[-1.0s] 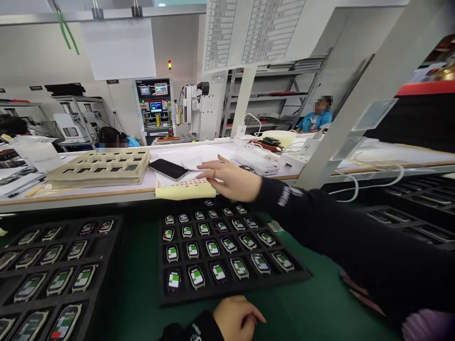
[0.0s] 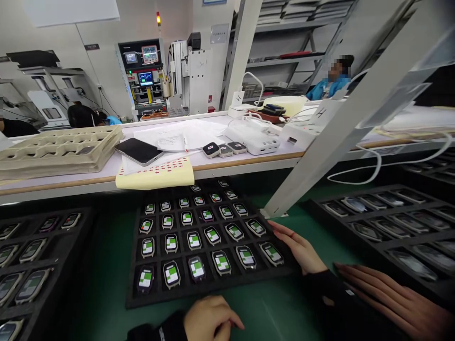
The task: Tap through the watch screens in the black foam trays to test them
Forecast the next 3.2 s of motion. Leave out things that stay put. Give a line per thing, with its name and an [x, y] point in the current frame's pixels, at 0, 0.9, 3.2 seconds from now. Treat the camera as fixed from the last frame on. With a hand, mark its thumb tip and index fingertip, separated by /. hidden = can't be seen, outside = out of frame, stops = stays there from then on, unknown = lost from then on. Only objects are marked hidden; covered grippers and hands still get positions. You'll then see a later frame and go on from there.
black foam watch tray, six columns: [202, 235] [200, 235] [212, 266]
right hand: [272, 230]/[266, 221] [262, 217]/[257, 210] [305, 263]/[296, 248]

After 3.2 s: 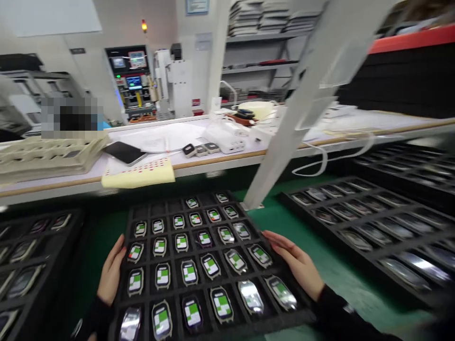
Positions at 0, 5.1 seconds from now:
black foam watch tray, six columns: [196, 256] [155, 268]
black foam watch tray, five columns: [370, 232] [277, 272]
strapless smartwatch: [301, 198] [179, 215]
left hand: [123, 247]/[122, 236] [129, 232]/[129, 226]
right hand: [270, 244]/[265, 233] outside/[282, 319]

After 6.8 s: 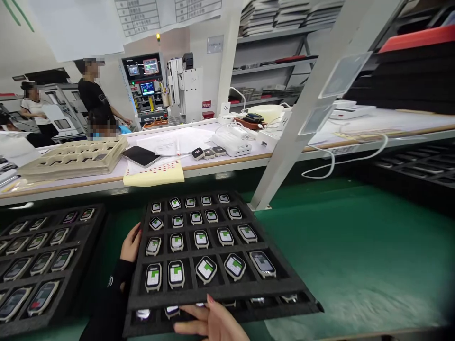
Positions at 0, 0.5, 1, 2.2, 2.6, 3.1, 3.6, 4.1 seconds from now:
black foam watch tray, six columns: [227, 314] [204, 320] [204, 320] [204, 320] [204, 320] [204, 320] [214, 304] [217, 309]
strapless smartwatch: [156, 207] [157, 211] [174, 203] [208, 215] [189, 201] [171, 205] [156, 208] [156, 208]
left hand: [142, 229]/[142, 223] [162, 210]/[163, 200] [178, 206]/[177, 198] [214, 224]/[212, 206] [192, 209]/[191, 194] [171, 205]/[170, 193] [133, 227]/[134, 222] [140, 248]/[137, 236]

